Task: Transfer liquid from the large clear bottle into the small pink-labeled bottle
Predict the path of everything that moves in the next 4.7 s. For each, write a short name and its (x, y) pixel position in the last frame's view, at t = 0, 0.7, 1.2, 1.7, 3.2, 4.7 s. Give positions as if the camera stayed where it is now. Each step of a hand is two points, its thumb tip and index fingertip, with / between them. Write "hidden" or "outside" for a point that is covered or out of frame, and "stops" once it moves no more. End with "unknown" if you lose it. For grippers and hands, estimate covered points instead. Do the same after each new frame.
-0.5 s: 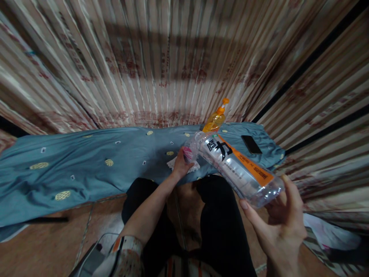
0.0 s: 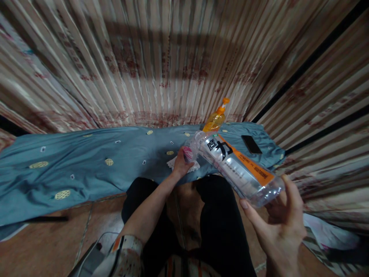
right hand: (232, 197)/(277, 176) (232, 197)/(276, 175) (232, 197)/(278, 174) (233, 198)/(280, 175) (237, 197)/(283, 173) (235, 200)/(284, 171)

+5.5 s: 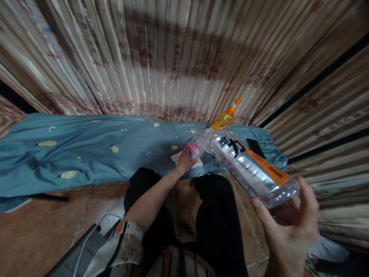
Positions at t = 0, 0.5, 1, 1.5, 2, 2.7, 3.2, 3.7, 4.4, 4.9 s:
right hand: (242, 196)/(293, 177) (240, 197)/(293, 177) (242, 196)/(293, 177) (242, 197)/(294, 176) (241, 196)/(293, 177) (240, 198)/(292, 177) (240, 198)/(292, 177) (240, 197)/(293, 177) (248, 191)/(290, 174) (253, 189)/(291, 174)

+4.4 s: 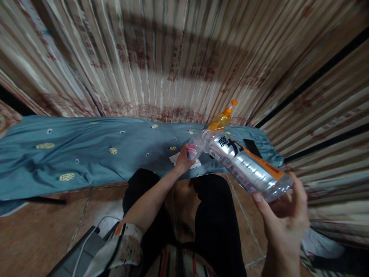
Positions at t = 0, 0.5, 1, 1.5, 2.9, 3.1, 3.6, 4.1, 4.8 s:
right hand: (244, 190)/(283, 172) (248, 187)/(285, 173) (247, 189)/(285, 174) (245, 190)/(292, 172) (242, 191)/(284, 170) (243, 191)/(286, 169) stops

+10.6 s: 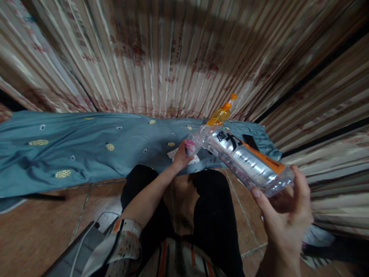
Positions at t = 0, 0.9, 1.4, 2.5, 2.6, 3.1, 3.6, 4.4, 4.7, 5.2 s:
right hand: (240, 189)/(288, 164) (241, 190)/(287, 164) (241, 190)/(288, 164) (243, 187)/(287, 162) (242, 188)/(287, 163) (243, 188)/(286, 163) (242, 186)/(285, 162) (245, 183)/(287, 159) stops

